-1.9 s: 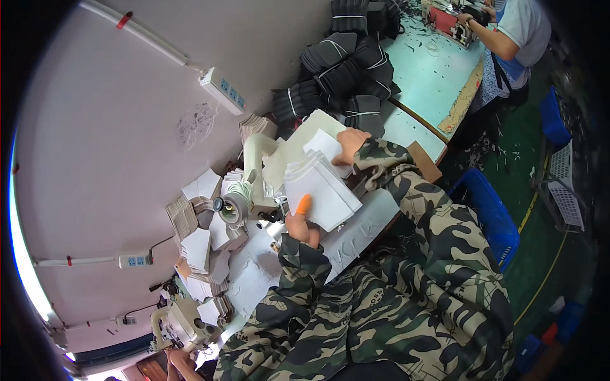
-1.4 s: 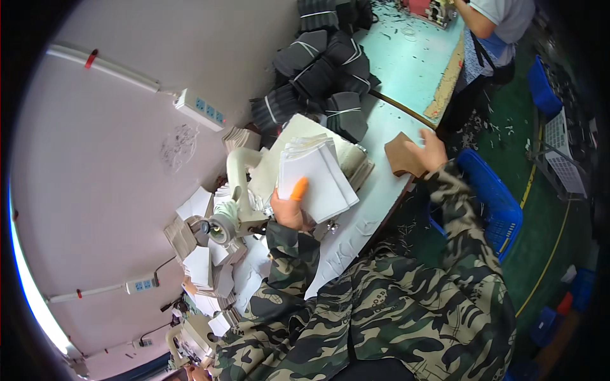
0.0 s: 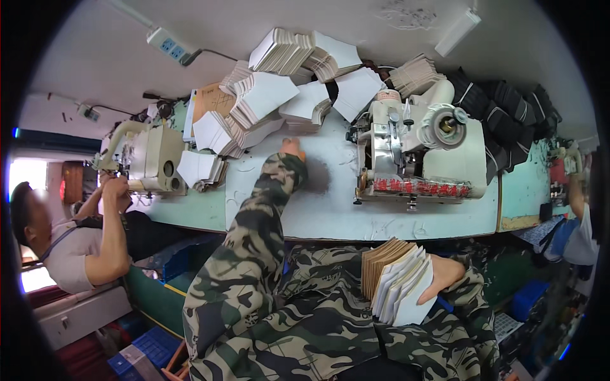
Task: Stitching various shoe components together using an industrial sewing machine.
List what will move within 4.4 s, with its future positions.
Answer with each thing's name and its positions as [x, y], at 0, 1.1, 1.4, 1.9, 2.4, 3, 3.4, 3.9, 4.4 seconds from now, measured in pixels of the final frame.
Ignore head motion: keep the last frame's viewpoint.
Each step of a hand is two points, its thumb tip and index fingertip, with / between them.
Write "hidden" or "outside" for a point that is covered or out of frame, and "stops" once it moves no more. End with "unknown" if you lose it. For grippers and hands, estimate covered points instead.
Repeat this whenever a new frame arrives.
stack of white shoe pieces: [404, 286] [356, 230] [382, 222] [329, 248] [296, 261] [242, 273] [240, 261] [240, 261] hidden
stack of brown shoe pieces: [378, 264] [257, 235] [285, 248] hidden hidden hidden hidden hidden hidden
stack of brown-and-white shoe pieces: [199, 169] [199, 169] [199, 169] [199, 169] [199, 169] [199, 169] [199, 169] [191, 172] [264, 204]
left hand: [302, 150]/[298, 142] [292, 208]/[295, 198] [309, 208]/[306, 195] [275, 259]/[275, 238] [289, 293]/[280, 283] [238, 289]/[225, 293] [300, 296]/[296, 296] [296, 308]/[297, 307] [240, 203]/[230, 198]
right hand: [422, 306]/[397, 269] [341, 265]/[318, 220] [354, 260]/[325, 220] [325, 267]/[305, 238] [276, 284]/[273, 272] [307, 275]/[310, 268] [241, 189]/[234, 167] [205, 176]/[189, 161] [276, 210]/[273, 199]

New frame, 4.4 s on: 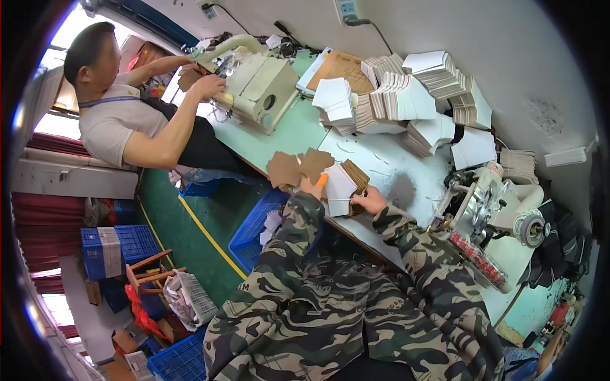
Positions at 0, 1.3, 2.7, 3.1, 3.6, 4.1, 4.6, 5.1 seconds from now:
stack of brown-and-white shoe pieces: [344, 188] [395, 186] [420, 200] [401, 213] [405, 216] [408, 226] [422, 263] [418, 257]
loose pile of brown shoe pieces: [298, 168] [365, 172] [386, 158] stops
left hand: [324, 173]/[318, 163] [363, 175]/[351, 147] [396, 192]/[402, 187] [388, 195]/[393, 200] [392, 205]/[395, 206] [373, 143]/[381, 131] [387, 215]/[401, 202] [402, 261]/[431, 248]
right hand: [352, 200]/[353, 188] [387, 192]/[407, 188] [407, 216]/[428, 208] [395, 218]/[411, 212] [396, 222]/[411, 214] [401, 243]/[418, 230] [413, 274]/[427, 268] [408, 267]/[428, 258]

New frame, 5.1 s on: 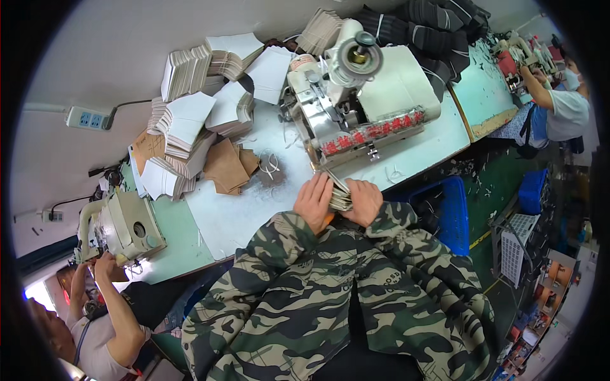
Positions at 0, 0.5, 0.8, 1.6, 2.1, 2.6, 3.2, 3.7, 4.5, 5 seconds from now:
stack of brown-and-white shoe pieces: [337, 193] [356, 197] [364, 205] [289, 193] [300, 180] [302, 183] [314, 191] [299, 196] [334, 183] [328, 185]
single brown-and-white shoe piece: hidden hidden hidden hidden hidden hidden [366, 143] [422, 86] stops
left hand: [331, 211]/[333, 179] [336, 214]/[340, 186] [352, 207]/[350, 191] [283, 180]/[263, 165] [289, 161]/[284, 153] [290, 170]/[280, 156] [334, 126]/[330, 125] [294, 187]/[280, 171] [322, 157]/[324, 150] [321, 148]/[320, 152]
right hand: [345, 206]/[348, 182] [364, 208]/[366, 177] [393, 194]/[377, 193] [353, 189]/[350, 174] [376, 175]/[373, 167] [355, 183]/[350, 174] [362, 156]/[354, 157] [368, 170]/[366, 155] [334, 188]/[326, 172] [348, 153]/[344, 155]

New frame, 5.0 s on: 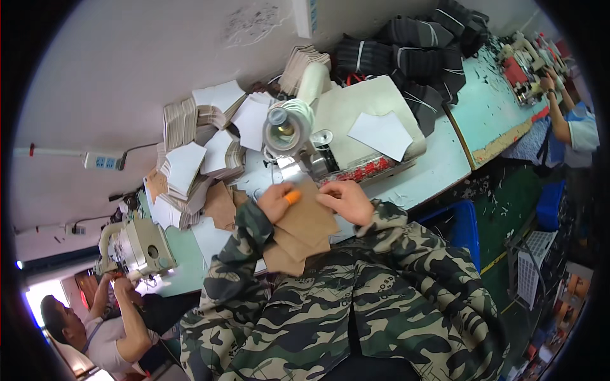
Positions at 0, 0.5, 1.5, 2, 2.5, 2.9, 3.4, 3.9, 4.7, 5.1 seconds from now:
stack of brown-and-white shoe pieces: [299, 231] [293, 227] [306, 234] [288, 226] [312, 235] [289, 225] [299, 224] [296, 220] [299, 223] [300, 223]
left hand: [298, 194]/[299, 196] [296, 189]/[300, 191] [307, 198]/[313, 195] [307, 174]/[305, 173] [312, 201]/[310, 205] [307, 179]/[309, 179] [297, 184]/[293, 185] [298, 186]/[296, 187] [300, 184]/[300, 186] [300, 175]/[297, 180]
right hand: [320, 200]/[319, 200] [391, 140]/[393, 125] [320, 204]/[314, 196] [341, 198]/[331, 199] [329, 207]/[323, 201] [342, 197]/[336, 194] [324, 215]/[321, 215] [382, 162]/[382, 145] [335, 208]/[334, 206] [342, 199]/[334, 201]

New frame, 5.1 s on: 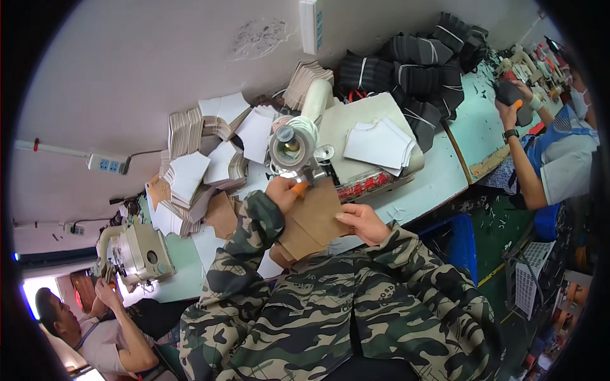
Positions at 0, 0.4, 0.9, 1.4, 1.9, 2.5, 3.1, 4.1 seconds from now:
stack of brown-and-white shoe pieces: [299, 234] [306, 232] [302, 230] [303, 232] [288, 253] [291, 251] [291, 254] [293, 228]
left hand: [301, 187]/[298, 193] [306, 201]/[305, 198] [302, 192]/[300, 194] [305, 209]/[308, 203] [296, 192]/[297, 191] [289, 229]/[283, 217] [283, 227]/[287, 228] [293, 189]/[293, 188]
right hand: [341, 212]/[333, 214] [346, 211]/[345, 201] [332, 221]/[325, 223] [392, 157]/[393, 142] [325, 220]/[321, 221] [382, 175]/[380, 159] [308, 250]/[303, 229] [338, 211]/[330, 217]

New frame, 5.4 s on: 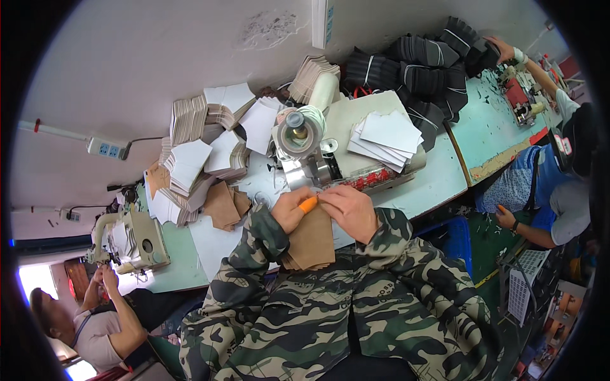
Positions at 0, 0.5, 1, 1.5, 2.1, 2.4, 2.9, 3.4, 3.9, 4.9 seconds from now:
stack of brown-and-white shoe pieces: [310, 238] [299, 221] [294, 222] [322, 251] [303, 233] [301, 225] [301, 227] [326, 247] [312, 232] [304, 238]
left hand: [313, 201]/[316, 202] [302, 184]/[302, 187] [294, 187]/[294, 186] [335, 222]/[333, 224] [303, 197]/[304, 200] [308, 181]/[306, 182] [301, 188]/[299, 186] [329, 214]/[329, 212] [312, 196]/[312, 198] [314, 204]/[314, 204]
right hand: [327, 203]/[326, 194] [338, 199]/[334, 203] [373, 177]/[375, 167] [396, 160]/[398, 143] [330, 197]/[331, 193] [337, 208]/[330, 211] [353, 198]/[353, 184] [398, 160]/[400, 142] [328, 195]/[326, 189] [326, 201]/[320, 194]

